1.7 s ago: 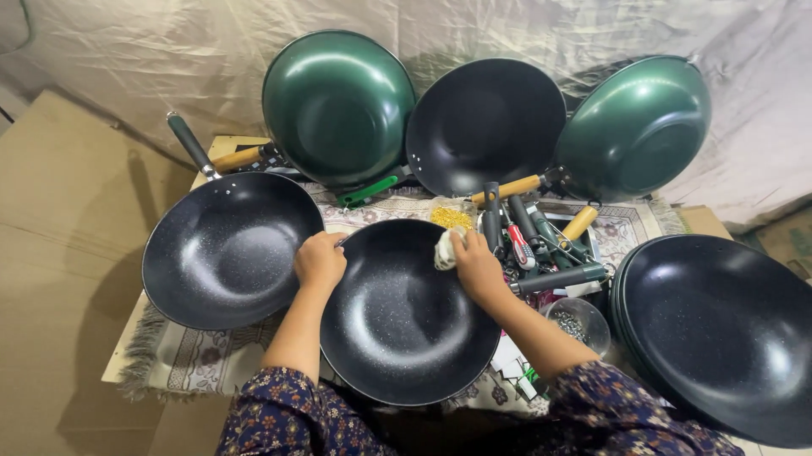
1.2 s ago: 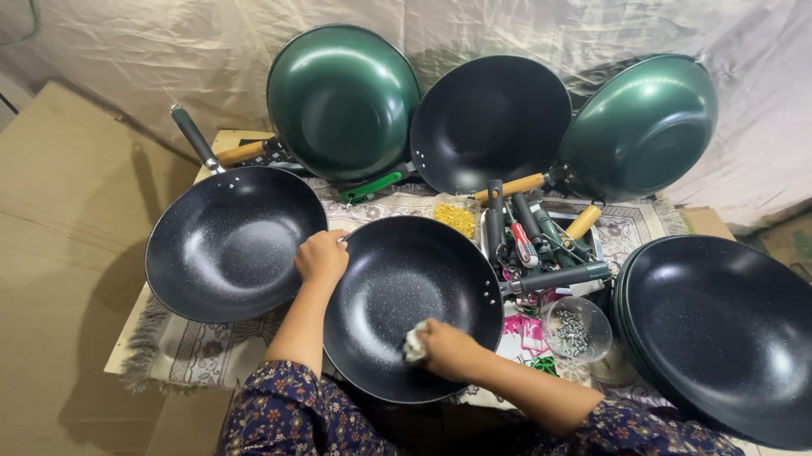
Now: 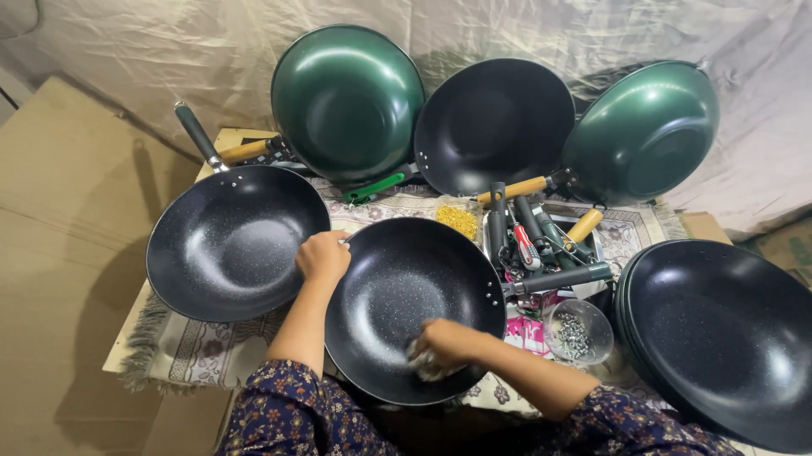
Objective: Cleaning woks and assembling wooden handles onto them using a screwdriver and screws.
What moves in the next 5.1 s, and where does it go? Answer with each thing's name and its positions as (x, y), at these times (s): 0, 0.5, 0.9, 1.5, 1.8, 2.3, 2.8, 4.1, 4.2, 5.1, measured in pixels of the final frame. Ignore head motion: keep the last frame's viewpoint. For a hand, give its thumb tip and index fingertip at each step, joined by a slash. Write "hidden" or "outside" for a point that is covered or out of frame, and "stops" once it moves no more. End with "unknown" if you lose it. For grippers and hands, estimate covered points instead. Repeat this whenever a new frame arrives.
crumpled off-white cleaning cloth: (426, 358) (406, 273) (368, 320) (423, 282) (367, 315) (362, 241) (354, 243) (442, 317) (426, 318) (340, 293)
right hand: (429, 367)/(413, 359) (413, 277)/(410, 260) (379, 337)/(369, 319) (428, 291)/(426, 281) (378, 323)/(363, 314) (371, 252)/(364, 232) (362, 256)/(344, 236) (441, 328)/(447, 315) (425, 328)/(432, 313) (333, 315)/(333, 286)

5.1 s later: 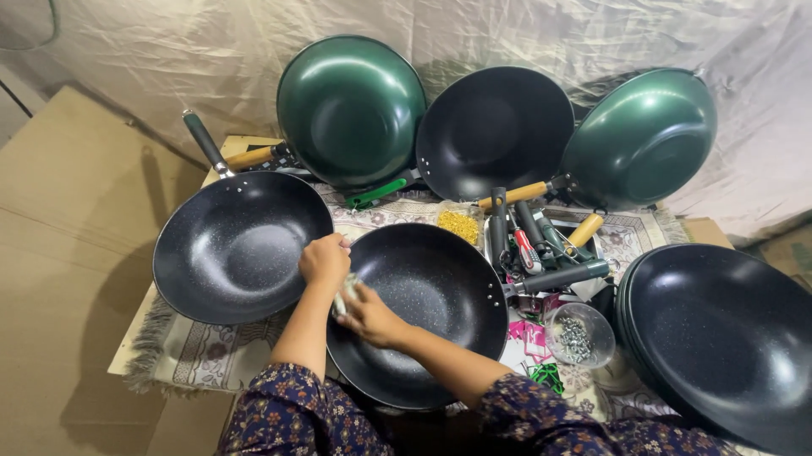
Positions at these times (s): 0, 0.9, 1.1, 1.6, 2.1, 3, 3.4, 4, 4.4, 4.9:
crumpled off-white cleaning cloth: (345, 298) (427, 310) (379, 341) (372, 255) (449, 285) (512, 284) (592, 269) (537, 284) (603, 264) (614, 266)
left hand: (344, 250)/(349, 248) (345, 250)/(349, 248) (345, 250)/(349, 248) (344, 251)/(348, 247) (346, 251)/(348, 248) (345, 251)/(349, 249) (346, 251)/(350, 251) (504, 382)/(492, 320) (472, 373)/(484, 336) (470, 367)/(490, 334)
right hand: (338, 319)/(338, 291) (431, 319)/(423, 304) (380, 354)/(372, 336) (378, 269)/(375, 254) (449, 303)/(450, 283) (518, 311)/(507, 288) (594, 285)/(594, 262) (547, 310)/(536, 289) (604, 290)/(605, 259) (617, 285)/(607, 243)

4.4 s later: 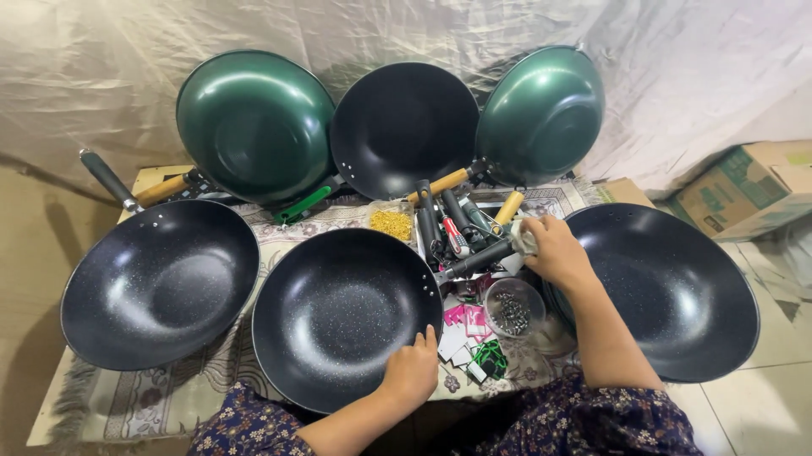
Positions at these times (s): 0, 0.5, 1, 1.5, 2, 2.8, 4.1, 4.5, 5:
black wok with green exterior and dark handle: (346, 320) (344, 318) (343, 317) (359, 310) (343, 293) (330, 295) (325, 292) stops
crumpled off-white cleaning cloth: (523, 237) (531, 237) (574, 191) (541, 57) outside (336, 195) (374, 258) (429, 239) (370, 237)
left hand: (421, 364)/(429, 326) (415, 359)/(430, 323) (409, 340)/(413, 318) (345, 304)/(353, 275) (316, 244)/(315, 256) (307, 232)/(300, 263) (293, 232)/(288, 260) (272, 230)/(272, 251) (274, 231)/(272, 244)
right hand: (527, 261)/(524, 233) (537, 255)/(521, 217) (561, 184)/(559, 177) (510, 65)/(517, 59) (355, 7)/outside (326, 224)/(330, 163) (356, 253)/(361, 237) (420, 212)/(423, 224) (360, 234)/(348, 209)

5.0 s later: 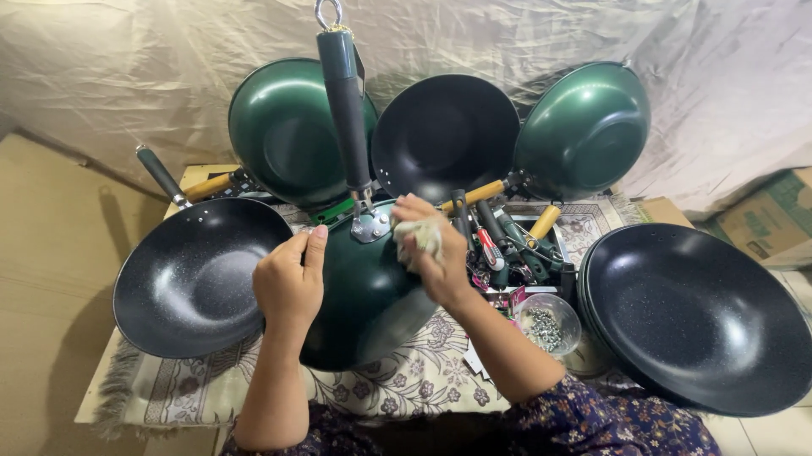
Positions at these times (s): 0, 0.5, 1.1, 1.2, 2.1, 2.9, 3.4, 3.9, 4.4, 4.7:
black wok with green exterior and dark handle: (370, 288) (367, 281) (369, 276) (367, 277) (355, 282) (357, 289) (359, 283) (358, 278) stops
crumpled off-white cleaning cloth: (417, 241) (449, 250) (343, 351) (351, 328) (370, 303) (360, 245) (343, 294) (440, 231) (425, 291) (404, 251)
left hand: (324, 230)/(318, 242) (310, 226)/(305, 236) (306, 230)/(309, 237) (305, 231)/(310, 238) (307, 237)/(317, 237) (311, 244)/(335, 240) (314, 243)/(331, 244) (297, 238)/(320, 236) (308, 235)/(328, 228) (310, 240)/(301, 226)
right hand: (409, 236)/(396, 212) (454, 237)/(434, 222) (325, 338)/(325, 337) (337, 313)/(327, 300) (356, 311)/(350, 265) (356, 257)/(354, 233) (350, 320)/(335, 283) (434, 225)/(431, 226) (420, 298)/(435, 278) (407, 259)/(411, 223)

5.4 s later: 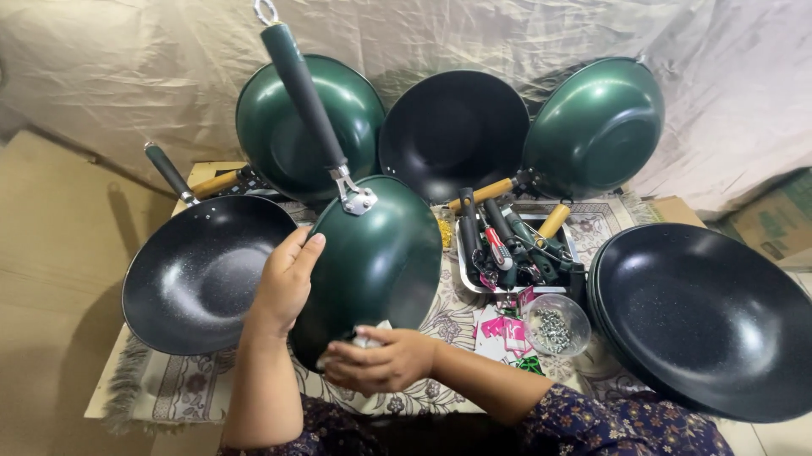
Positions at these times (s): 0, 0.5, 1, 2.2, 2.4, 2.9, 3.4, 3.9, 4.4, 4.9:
black wok with green exterior and dark handle: (368, 275) (368, 281) (428, 303) (404, 271) (402, 271) (391, 260) (380, 258) (375, 257) (377, 257) (389, 261)
crumpled off-white cleaning cloth: (359, 348) (407, 188) (408, 205) (458, 216) (470, 238) (475, 227) (465, 273) (448, 298) (453, 318) (456, 313)
left hand: (320, 237)/(311, 223) (345, 242)/(359, 236) (417, 283)/(404, 257) (317, 263)/(329, 245) (309, 263)/(324, 243) (301, 259)/(315, 237) (288, 251)/(294, 230) (287, 250)/(292, 229) (292, 250)/(296, 226) (309, 256)/(319, 230)
right hand: (347, 372)/(327, 377) (414, 187)/(409, 182) (376, 241)/(401, 199) (450, 229)/(444, 230) (460, 262)/(458, 240) (460, 244)/(456, 215) (438, 276)/(447, 261) (436, 310)/(441, 302) (452, 343)/(450, 312) (436, 247)/(441, 201)

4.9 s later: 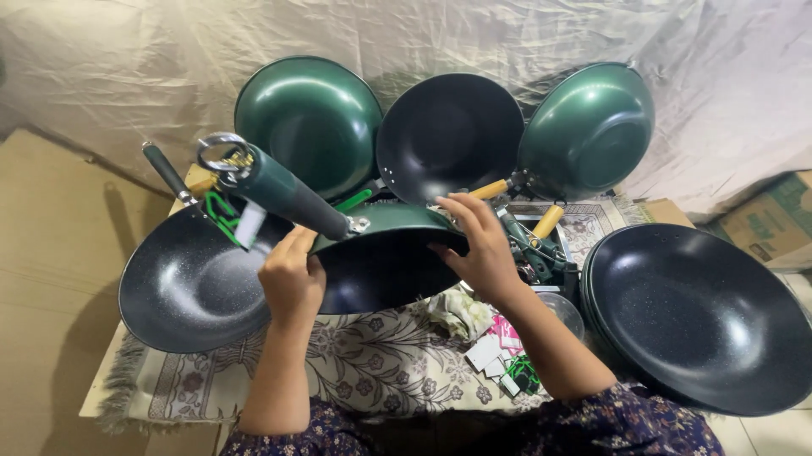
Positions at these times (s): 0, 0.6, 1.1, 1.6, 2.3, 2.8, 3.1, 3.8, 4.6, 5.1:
black wok with green exterior and dark handle: (387, 258) (388, 258) (391, 255) (386, 244) (259, 238) (184, 254) (190, 262) (207, 267) stops
left hand: (308, 254)/(318, 228) (306, 245)/(318, 229) (320, 259)/(309, 261) (310, 253)/(303, 260) (170, 268)/(159, 280) (98, 303)/(85, 313) (104, 313)/(97, 318) (120, 312)/(109, 315) (130, 318)/(117, 320) (153, 302)/(99, 300)
right hand: (433, 245)/(438, 199) (460, 234)/(448, 212) (463, 245)/(465, 223) (467, 232)/(469, 211) (371, 209)/(379, 191) (285, 217)/(284, 189) (281, 222)/(279, 200) (288, 232)/(288, 217) (293, 237)/(294, 213) (296, 254)/(310, 223)

